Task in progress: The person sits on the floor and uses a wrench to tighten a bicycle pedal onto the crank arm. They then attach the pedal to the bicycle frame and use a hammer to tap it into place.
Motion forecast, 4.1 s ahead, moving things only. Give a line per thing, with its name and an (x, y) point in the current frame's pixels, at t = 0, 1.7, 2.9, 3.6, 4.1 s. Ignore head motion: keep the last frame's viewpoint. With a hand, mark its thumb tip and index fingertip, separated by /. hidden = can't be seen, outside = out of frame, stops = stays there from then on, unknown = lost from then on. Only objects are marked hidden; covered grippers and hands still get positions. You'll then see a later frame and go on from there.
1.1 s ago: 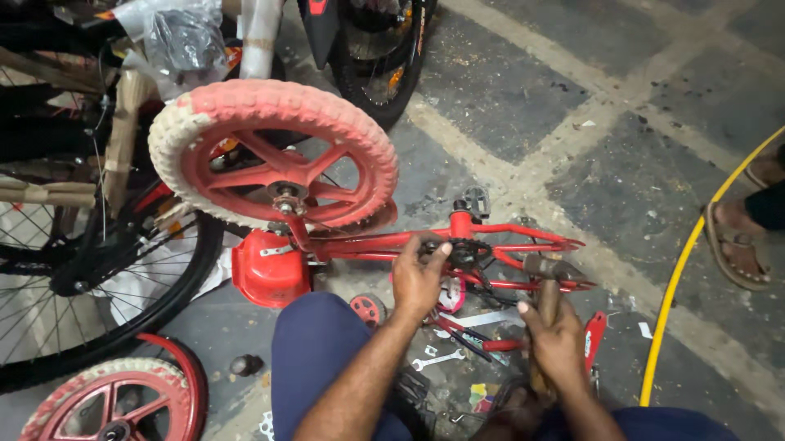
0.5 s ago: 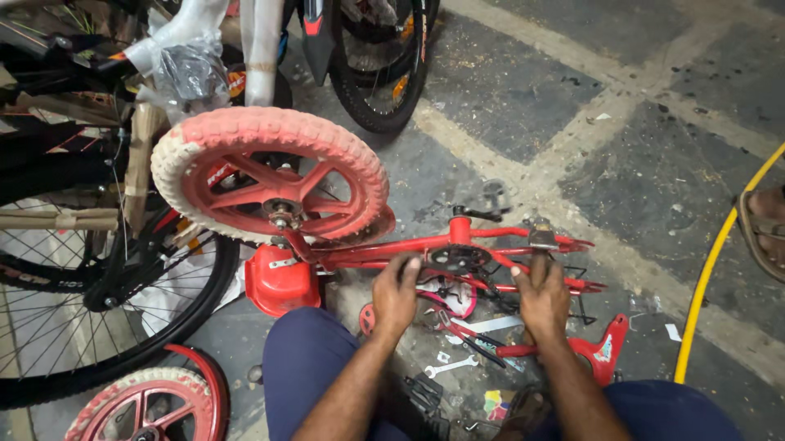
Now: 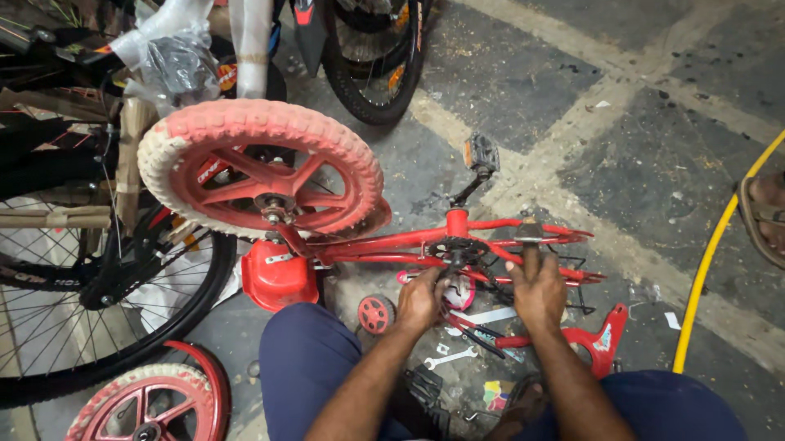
hammer with wooden handle: (531, 260) hidden (517, 350) (510, 313) (507, 313)
small dark metal block: (254, 369) (263, 368) (430, 279) (437, 273) (434, 273)
left hand: (446, 283)/(442, 274) (296, 358)/(266, 346) (439, 297)/(420, 263) (432, 290)/(421, 234) (431, 294)/(418, 227)
right hand: (508, 266)/(529, 252) (568, 350)/(595, 338) (502, 346)/(503, 339) (516, 300)/(499, 298) (509, 298)/(495, 296)

